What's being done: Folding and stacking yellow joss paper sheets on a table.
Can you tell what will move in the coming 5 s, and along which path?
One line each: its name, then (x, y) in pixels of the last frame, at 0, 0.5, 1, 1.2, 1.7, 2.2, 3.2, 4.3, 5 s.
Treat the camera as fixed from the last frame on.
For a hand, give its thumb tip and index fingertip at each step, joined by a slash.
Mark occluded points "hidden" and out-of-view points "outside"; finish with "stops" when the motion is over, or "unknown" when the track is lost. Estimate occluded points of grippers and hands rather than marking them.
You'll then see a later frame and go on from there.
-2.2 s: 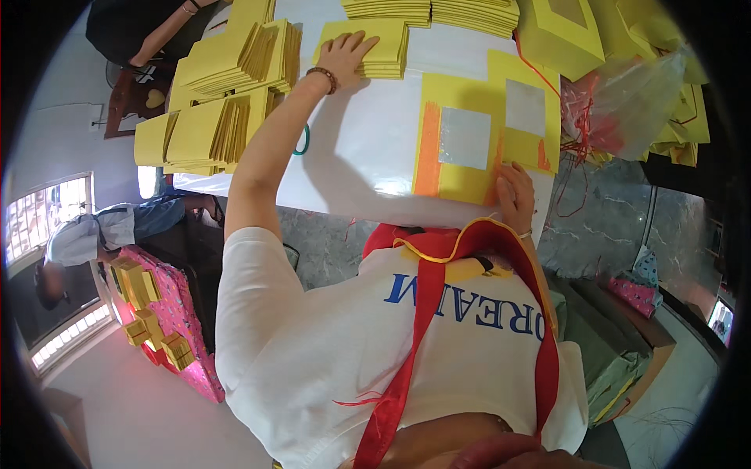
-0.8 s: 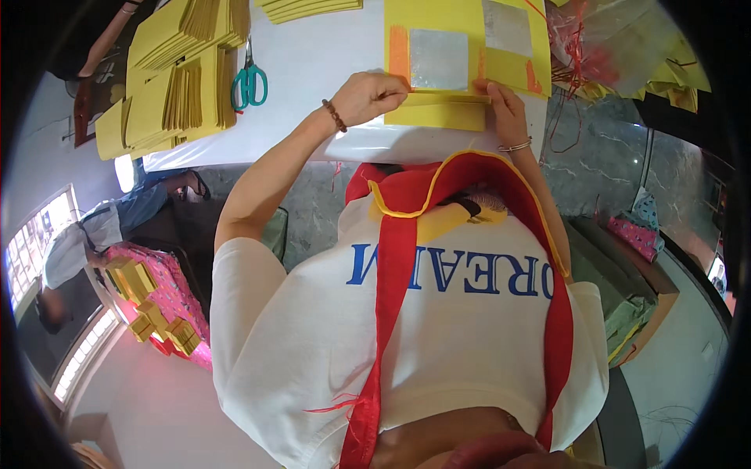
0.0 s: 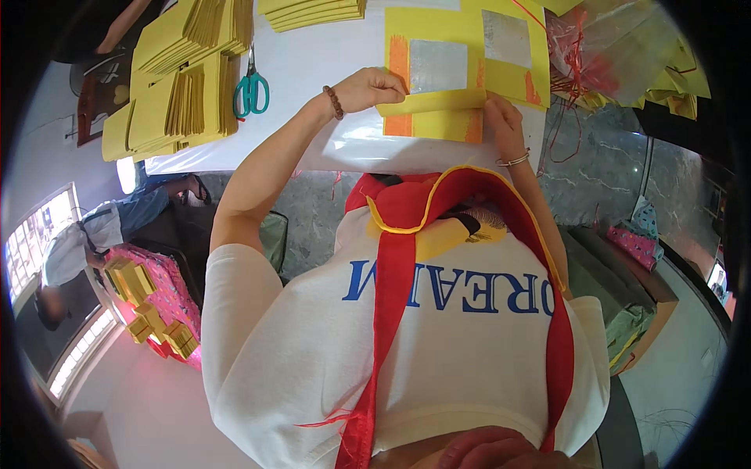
yellow joss paper sheet with silver foil: (437, 66) (437, 65) (434, 88) (437, 84) (435, 80) (434, 77) (437, 76) outside outside
left hand: (399, 98)/(400, 101) (386, 104)/(411, 80) (388, 125)/(407, 115) (401, 95)/(396, 88) (401, 77)/(391, 70) (399, 72)/(381, 55) (442, 116)/(447, 83) outside (308, 17)/outside
right hand: (482, 105)/(481, 97) (473, 112)/(476, 100) (473, 135)/(467, 121) (471, 110)/(474, 96) (469, 94)/(480, 71) (468, 91)/(478, 71) (445, 131)/(456, 96) (504, 115)/(493, 104) (496, 116)/(491, 104)

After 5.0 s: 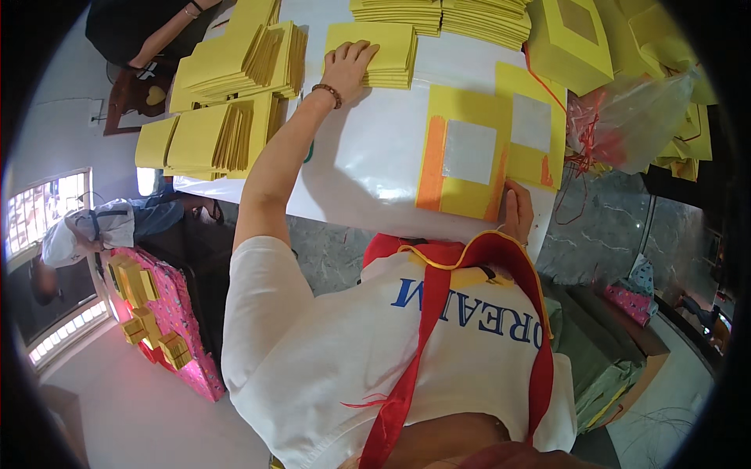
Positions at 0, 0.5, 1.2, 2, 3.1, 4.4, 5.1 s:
yellow joss paper sheet with silver foil: (466, 151) (466, 151) (464, 148) (463, 148) (465, 142) (457, 163) (456, 165)
left hand: (356, 75)/(376, 48) (356, 67)/(373, 37) (439, 208)/(451, 189) (438, 181)/(439, 180) (421, 167)/(445, 156) (429, 163)/(411, 130) (462, 215)/(478, 183)
right hand: (511, 194)/(508, 182) (506, 189)/(509, 177) (499, 183)/(497, 177) (506, 183)/(499, 178) (496, 189)/(497, 177) (485, 179)/(494, 158) (483, 184)/(493, 163)

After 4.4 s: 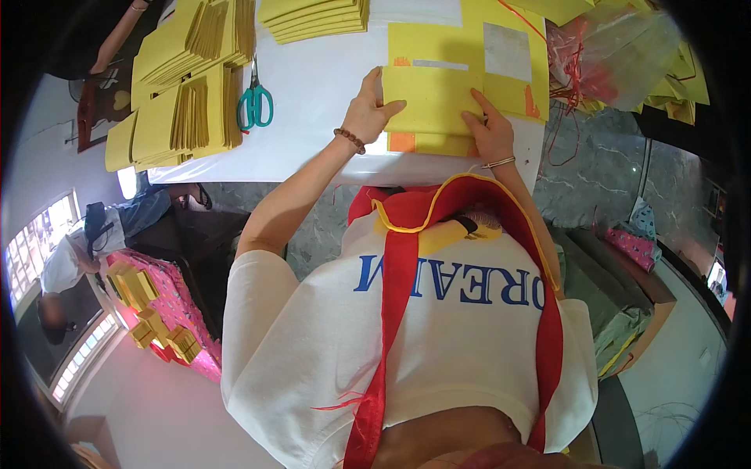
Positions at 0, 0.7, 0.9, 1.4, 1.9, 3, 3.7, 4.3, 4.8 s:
yellow joss paper sheet with silver foil: (432, 102) (432, 103) (432, 101) (433, 99) (405, 16) outside outside stops
left hand: (399, 104)/(377, 74) (443, 155)/(456, 118) (446, 156)/(455, 117) (432, 136)/(446, 106) (361, 42)/(386, 8) (306, 23)/outside (332, 17)/outside (329, 21)/outside (327, 12)/outside
right hand: (464, 115)/(472, 92) (462, 120)/(471, 97) (452, 153)/(461, 120) (456, 160)/(464, 126) (506, 142)/(503, 120) (495, 143)/(495, 124) (490, 139)/(489, 121) stops

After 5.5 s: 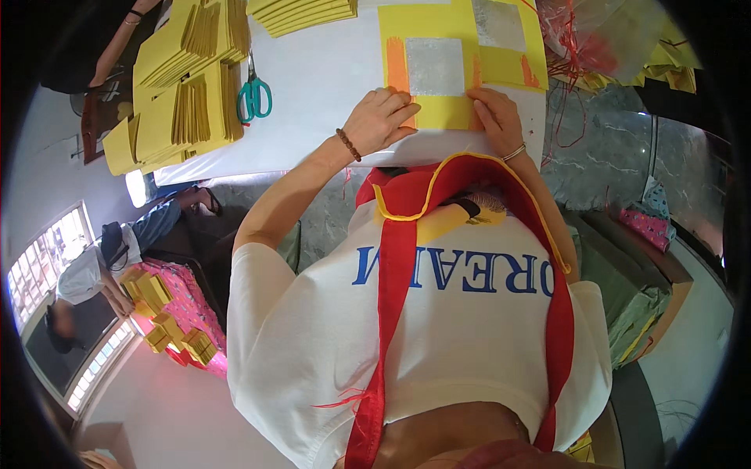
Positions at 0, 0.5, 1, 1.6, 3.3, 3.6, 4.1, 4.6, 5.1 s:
yellow joss paper sheet with silver foil: (432, 67) (431, 66) (432, 64) (433, 65) (434, 64) (435, 87) (435, 81) (430, 78) (428, 76)
left hand: (412, 130)/(417, 106) (407, 110)/(408, 104) (407, 96)/(406, 97) (412, 109)/(415, 103) (388, 96)/(410, 81) (391, 115)/(408, 104) (394, 84)/(387, 90) (393, 69)/(381, 81) (387, 62)/(377, 59)
right hand: (478, 105)/(471, 92) (481, 107)/(474, 93) (471, 110)/(472, 90) (472, 106)/(472, 91) (474, 102)/(479, 88) (475, 117)/(476, 95) (466, 105)/(469, 92) (465, 84)/(470, 65) (463, 81)/(468, 64)

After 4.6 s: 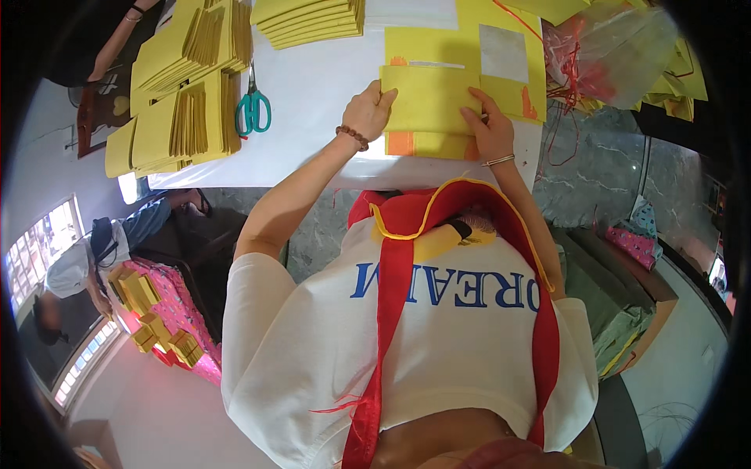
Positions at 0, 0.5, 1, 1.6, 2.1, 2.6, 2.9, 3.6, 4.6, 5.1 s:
yellow joss paper sheet with silver foil: (429, 101) (427, 98) (429, 101) (430, 100) (429, 93) outside outside outside hidden hidden
yellow joss paper sheet with silver foil: (433, 47) (433, 47) (433, 47) (433, 47) (433, 47) (433, 47) (433, 47) (433, 47) (433, 91) (433, 90)
left hand: (394, 91)/(381, 101) (389, 84)/(378, 78) (438, 115)/(438, 87) (440, 126)/(440, 91) (432, 116)/(438, 90) (283, 1)/outside (297, 3)/outside (301, 24)/outside (403, 148)/(411, 132) (404, 128)/(405, 124)
right hand: (464, 111)/(470, 91) (462, 106)/(468, 90) (461, 108)/(468, 92) (432, 154)/(447, 114) (503, 124)/(502, 98) (506, 135)/(497, 118) (499, 138)/(491, 123) (499, 132)/(492, 120) (473, 128)/(472, 115) (478, 122)/(474, 114)

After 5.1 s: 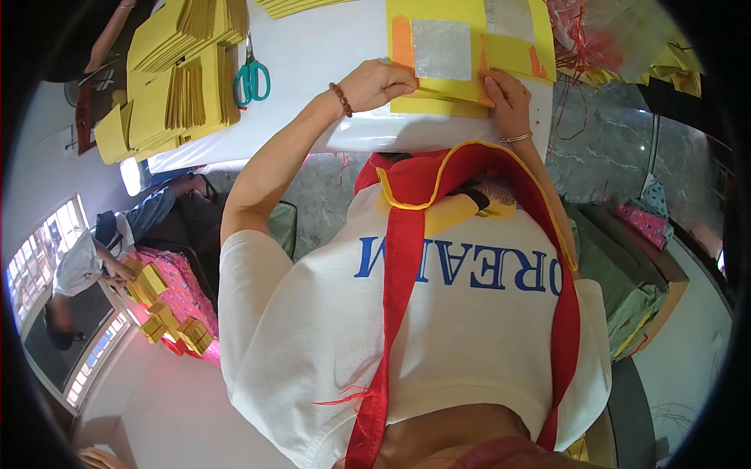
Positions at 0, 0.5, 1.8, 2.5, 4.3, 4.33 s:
yellow joss paper sheet with silver foil: (439, 50) (438, 51) (444, 65) (441, 59) outside outside
left hand: (410, 88)/(411, 85) (410, 82)/(409, 80) (403, 70)/(394, 75) (400, 54)/(393, 52) (388, 6)/outside outside
right hand: (487, 83)/(482, 76) (480, 94)/(478, 80) (478, 84)/(486, 69) (475, 69)/(483, 53) (501, 96)/(505, 74) (500, 98)/(504, 76)

